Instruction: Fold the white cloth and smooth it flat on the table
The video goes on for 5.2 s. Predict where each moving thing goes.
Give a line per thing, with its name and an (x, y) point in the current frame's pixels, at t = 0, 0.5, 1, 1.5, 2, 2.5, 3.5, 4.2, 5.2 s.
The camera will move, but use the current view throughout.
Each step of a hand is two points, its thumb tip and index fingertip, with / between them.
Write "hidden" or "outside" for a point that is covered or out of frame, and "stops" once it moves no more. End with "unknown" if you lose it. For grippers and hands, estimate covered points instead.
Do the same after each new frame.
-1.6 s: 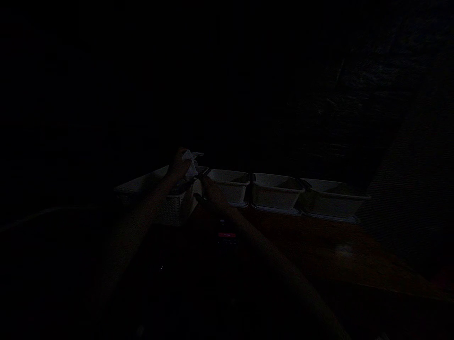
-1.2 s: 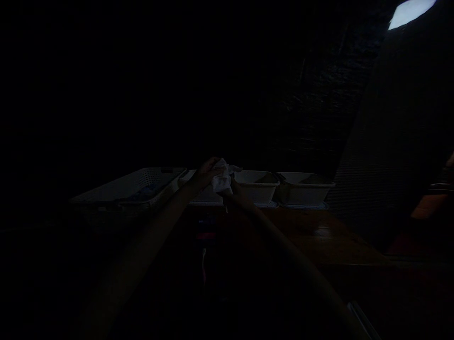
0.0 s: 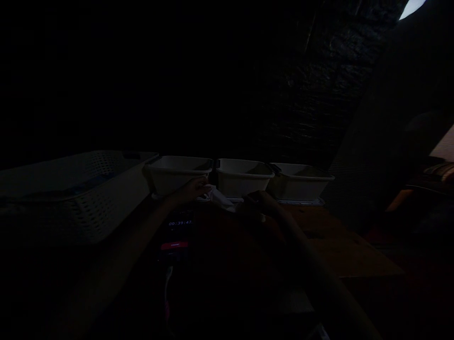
white cloth: (227, 201) (222, 209) (227, 209) (224, 209) (224, 211) (221, 213) (222, 199) (225, 187) (235, 213)
left hand: (211, 188)/(209, 188) (220, 201)/(225, 198) (223, 200)/(228, 196) (224, 200)/(225, 197) (225, 199)/(225, 197) (223, 203)/(223, 201) (215, 188)/(215, 185) (200, 173)/(199, 170) (211, 207)/(215, 207)
right hand: (245, 197)/(247, 204) (227, 203)/(225, 202) (230, 198)/(229, 199) (227, 200)/(227, 200) (228, 201)/(226, 201) (226, 207)/(226, 205) (222, 209)/(222, 193) (251, 184)/(251, 183) (255, 192)/(254, 192)

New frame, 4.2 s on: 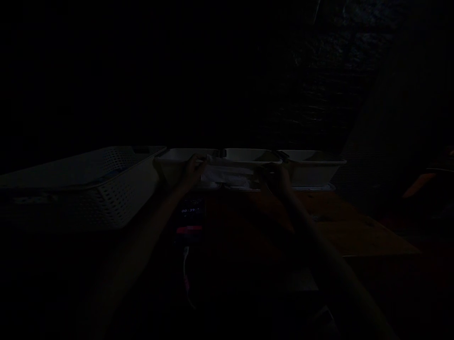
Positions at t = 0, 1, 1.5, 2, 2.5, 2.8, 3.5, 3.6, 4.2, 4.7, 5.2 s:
white cloth: (233, 176) (243, 201) (241, 194) (245, 205) (244, 199) (243, 196) (241, 193) (239, 196) (237, 195) (238, 193) (236, 191)
left hand: (207, 163)/(206, 160) (220, 195)/(224, 196) (216, 183)/(220, 179) (220, 195)/(217, 196) (217, 188)/(217, 186) (216, 185)/(216, 186) (213, 183)/(212, 184) (213, 184)/(213, 183) (215, 184)/(218, 182) (221, 194)/(223, 188) (216, 187)/(219, 185)

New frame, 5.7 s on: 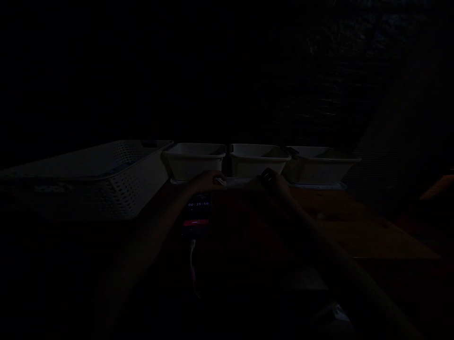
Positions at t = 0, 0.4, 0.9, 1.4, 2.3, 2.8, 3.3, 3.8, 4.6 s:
left hand: (223, 188)/(225, 181) (223, 180)/(221, 178) (220, 174)/(219, 176) stops
right hand: (260, 178)/(263, 178) (259, 176)/(263, 181) (260, 175)/(264, 182) (259, 178)/(263, 180) (268, 173)/(271, 167) (269, 170)/(269, 167) (266, 174)/(263, 170) (267, 173)/(265, 170) (272, 172)/(271, 170)

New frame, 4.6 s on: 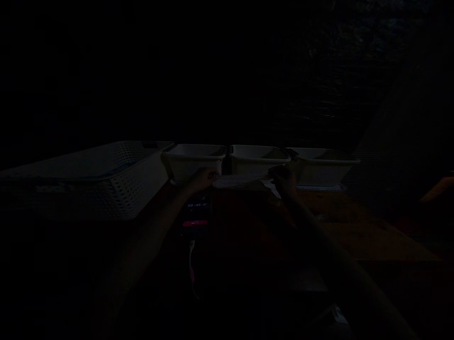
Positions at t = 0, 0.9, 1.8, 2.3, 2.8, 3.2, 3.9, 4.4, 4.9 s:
right hand: (272, 173)/(271, 171) (270, 175)/(271, 170) (274, 174)/(272, 168) (274, 175)/(272, 168) (274, 177)/(272, 170) (272, 176)/(271, 170) (262, 181)/(261, 176) (255, 183)/(253, 183) (258, 185)/(261, 186)

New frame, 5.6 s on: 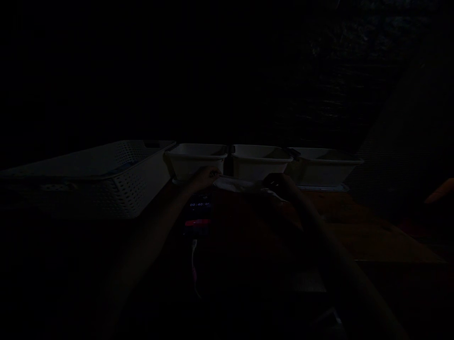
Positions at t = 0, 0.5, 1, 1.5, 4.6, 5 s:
left hand: (219, 176)/(222, 176) (220, 175)/(221, 175) (219, 174)/(220, 173) (219, 174)/(220, 172) (221, 167)/(221, 163) (222, 167)/(223, 165)

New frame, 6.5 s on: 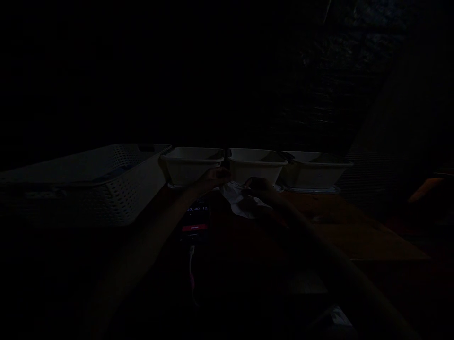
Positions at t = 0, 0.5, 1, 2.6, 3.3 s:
white cloth: (238, 199) (239, 202) (237, 202) (235, 179) (242, 177)
left hand: (231, 179)/(231, 175) (237, 189)/(238, 188) (237, 189)/(238, 188) (209, 158)/(208, 162) (220, 165)/(219, 164)
right hand: (246, 191)/(246, 189) (245, 196)/(249, 185) (243, 201)/(246, 184) (264, 179)/(269, 181) (275, 168)/(276, 165)

